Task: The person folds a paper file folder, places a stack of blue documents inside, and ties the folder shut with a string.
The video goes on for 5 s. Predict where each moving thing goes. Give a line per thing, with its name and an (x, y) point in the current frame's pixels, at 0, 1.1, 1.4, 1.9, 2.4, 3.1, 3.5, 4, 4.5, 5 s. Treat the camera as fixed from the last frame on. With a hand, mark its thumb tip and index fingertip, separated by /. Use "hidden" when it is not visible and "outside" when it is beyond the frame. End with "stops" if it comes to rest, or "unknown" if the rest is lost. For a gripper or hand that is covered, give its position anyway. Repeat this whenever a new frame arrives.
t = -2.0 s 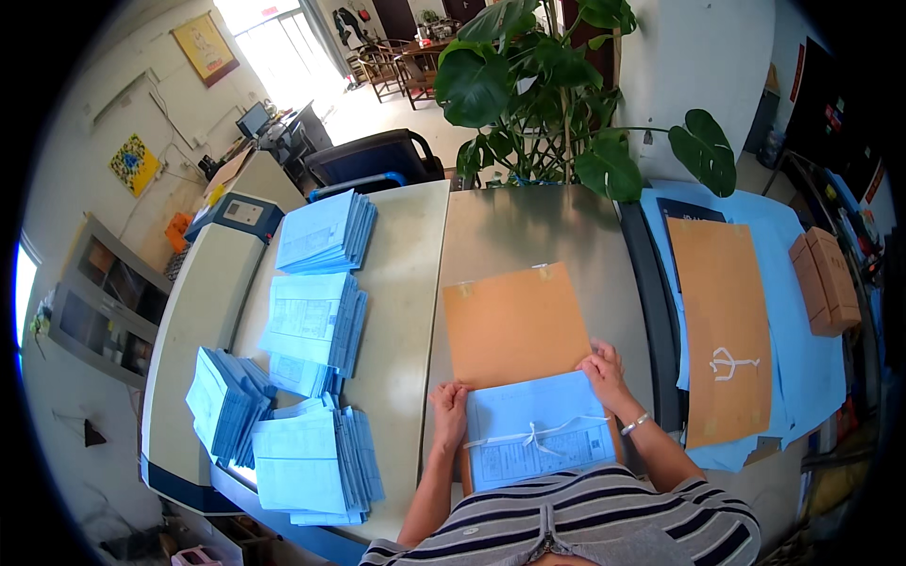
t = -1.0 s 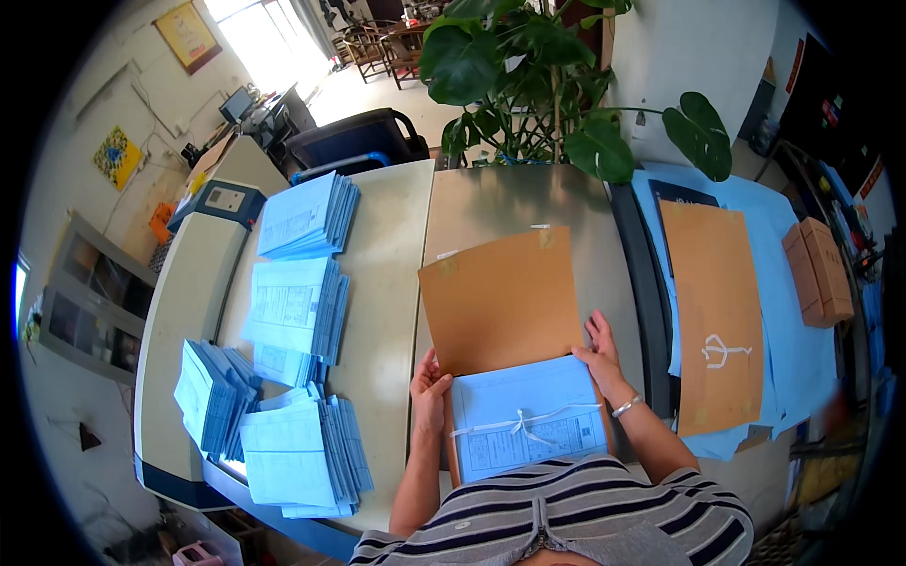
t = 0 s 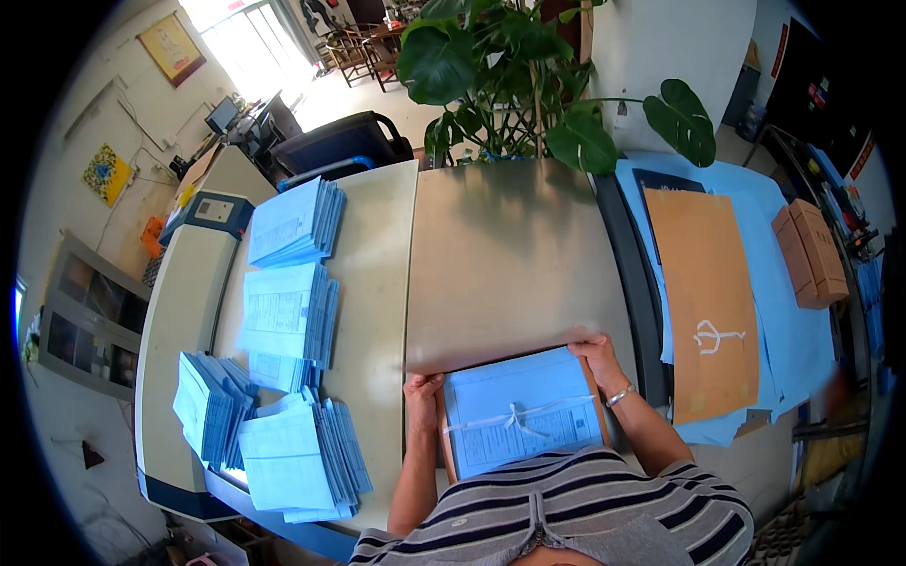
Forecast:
brown paper file folder: (512, 382) (521, 413) (514, 381) (511, 364) (511, 361) (507, 361) (503, 353) (495, 299) stops
blue document stack tied with white string: (520, 413) hidden hidden hidden hidden (523, 407) (516, 397) (506, 355) stops
left hand: (441, 377)/(443, 370) (461, 453)/(439, 418) (452, 432)/(436, 387) (474, 432)/(467, 386) (480, 426)/(462, 377) (482, 418)/(419, 383) (480, 418)/(417, 392) (480, 419)/(469, 413) (481, 421)/(471, 403) (491, 421)/(479, 401)
right hand: (568, 346)/(574, 350) (593, 408)/(591, 368) (589, 372)/(583, 343) (575, 367)/(569, 330) (591, 422)/(567, 338) (566, 402)/(575, 351) (559, 399)/(592, 338) (555, 401)/(582, 350) (559, 410)/(595, 365) (562, 407)/(579, 384)

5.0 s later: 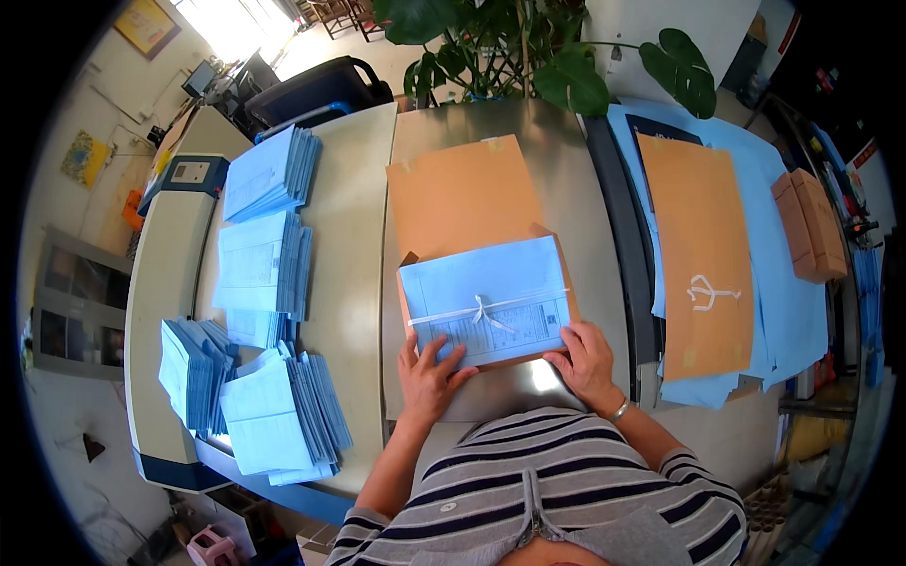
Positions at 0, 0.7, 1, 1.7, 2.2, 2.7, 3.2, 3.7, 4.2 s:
left hand: (472, 371)/(460, 349) (475, 354)/(444, 314) (490, 344)/(449, 309) (496, 335)/(474, 304) (494, 336)/(473, 305) (473, 299)/(429, 277) (424, 266)/(421, 264) (419, 263)/(420, 252) (410, 259)/(390, 239)
right hand: (547, 356)/(566, 333) (545, 327)/(547, 307) (544, 327)/(537, 300) (542, 213)/(541, 213) (525, 233)/(542, 196) (522, 227)/(529, 212) (528, 224)/(533, 207) (527, 225)/(532, 207) (566, 194)/(556, 221)

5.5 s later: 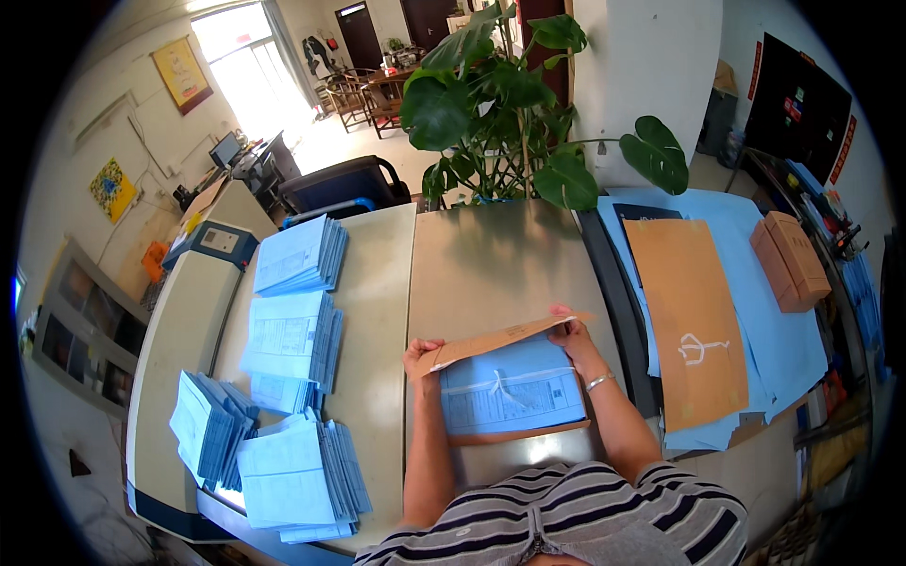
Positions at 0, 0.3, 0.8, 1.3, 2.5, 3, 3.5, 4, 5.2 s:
brown paper file folder: (503, 348) (502, 369) (503, 378) (507, 391) (506, 402) (504, 400) (503, 398) (503, 397) (514, 406)
blue document stack tied with white string: (510, 389) (513, 411) (514, 423) hidden hidden hidden hidden hidden hidden
left hand: (426, 344)/(433, 346) (426, 349)/(434, 350) (436, 359)/(427, 344) (437, 377)/(428, 358) (446, 429)/(425, 402) (441, 428)/(420, 401) (443, 429)/(421, 401) (443, 431)/(452, 402) (575, 372)/(576, 369)
right hand: (550, 332)/(550, 313) (551, 335)/(549, 334) (555, 329)/(553, 325) (568, 375)/(577, 349) (564, 371)/(565, 353) (562, 376)/(569, 373) (563, 375)/(566, 370) (564, 379)/(555, 363) (602, 412)/(597, 401)

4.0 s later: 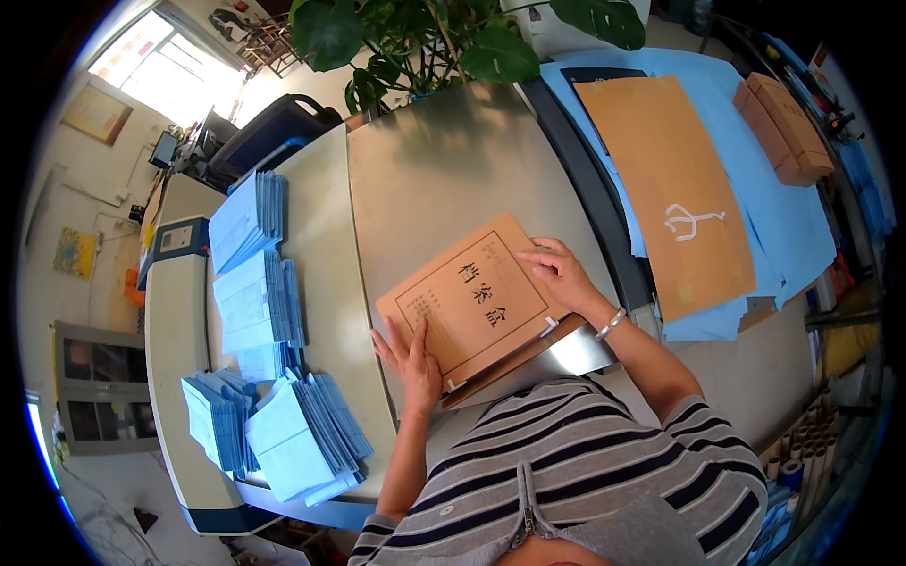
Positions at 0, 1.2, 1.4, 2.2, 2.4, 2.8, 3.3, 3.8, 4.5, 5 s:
left hand: (419, 353)/(419, 321) (543, 262)/(544, 257) (548, 268)/(541, 265) (546, 265)/(528, 265) (532, 253)/(519, 260) (542, 267)/(526, 265) (563, 319)/(563, 276) (567, 305)/(562, 288) (532, 261)/(523, 237) (481, 379)/(461, 331)
right hand: (535, 269)/(521, 254) (585, 302)/(578, 290) (583, 342)/(577, 325) (562, 325)/(563, 317) (560, 323)/(561, 313) (557, 319)/(572, 295) (565, 293)/(568, 299) (571, 308)/(561, 295) (528, 258)/(535, 238) (488, 295)/(491, 255)

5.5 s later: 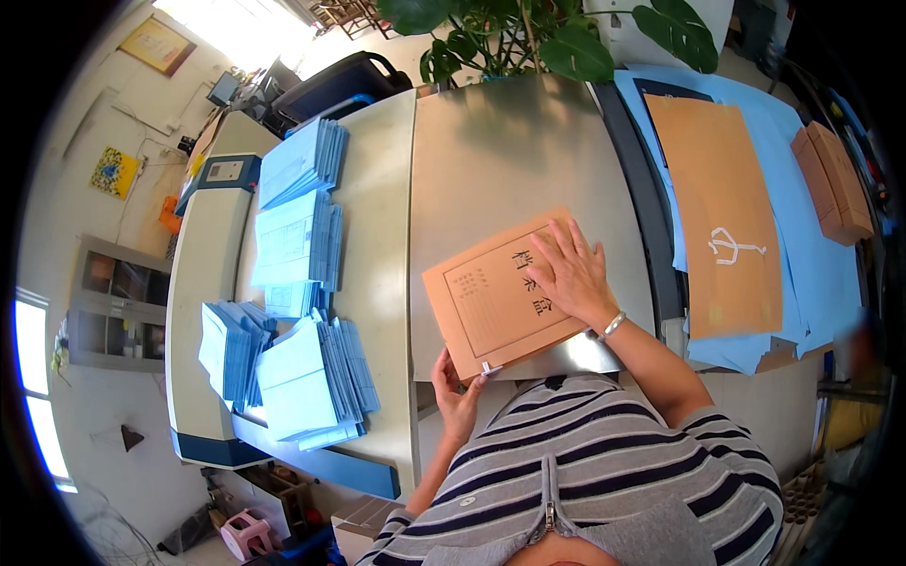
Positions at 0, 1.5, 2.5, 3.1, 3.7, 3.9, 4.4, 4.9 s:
left hand: (484, 375)/(450, 349) (487, 373)/(476, 359) (509, 385)/(475, 374) (546, 304)/(532, 296) (585, 256)/(589, 233) (593, 300)/(601, 257) (592, 306)/(612, 288) (577, 329)/(613, 296)
right hand: (534, 272)/(539, 237) (537, 275)/(540, 239) (517, 301)/(521, 251) (523, 292)/(524, 252) (576, 259)/(574, 259) (617, 268)/(620, 268) (582, 315)/(596, 318) (591, 327)/(594, 329)

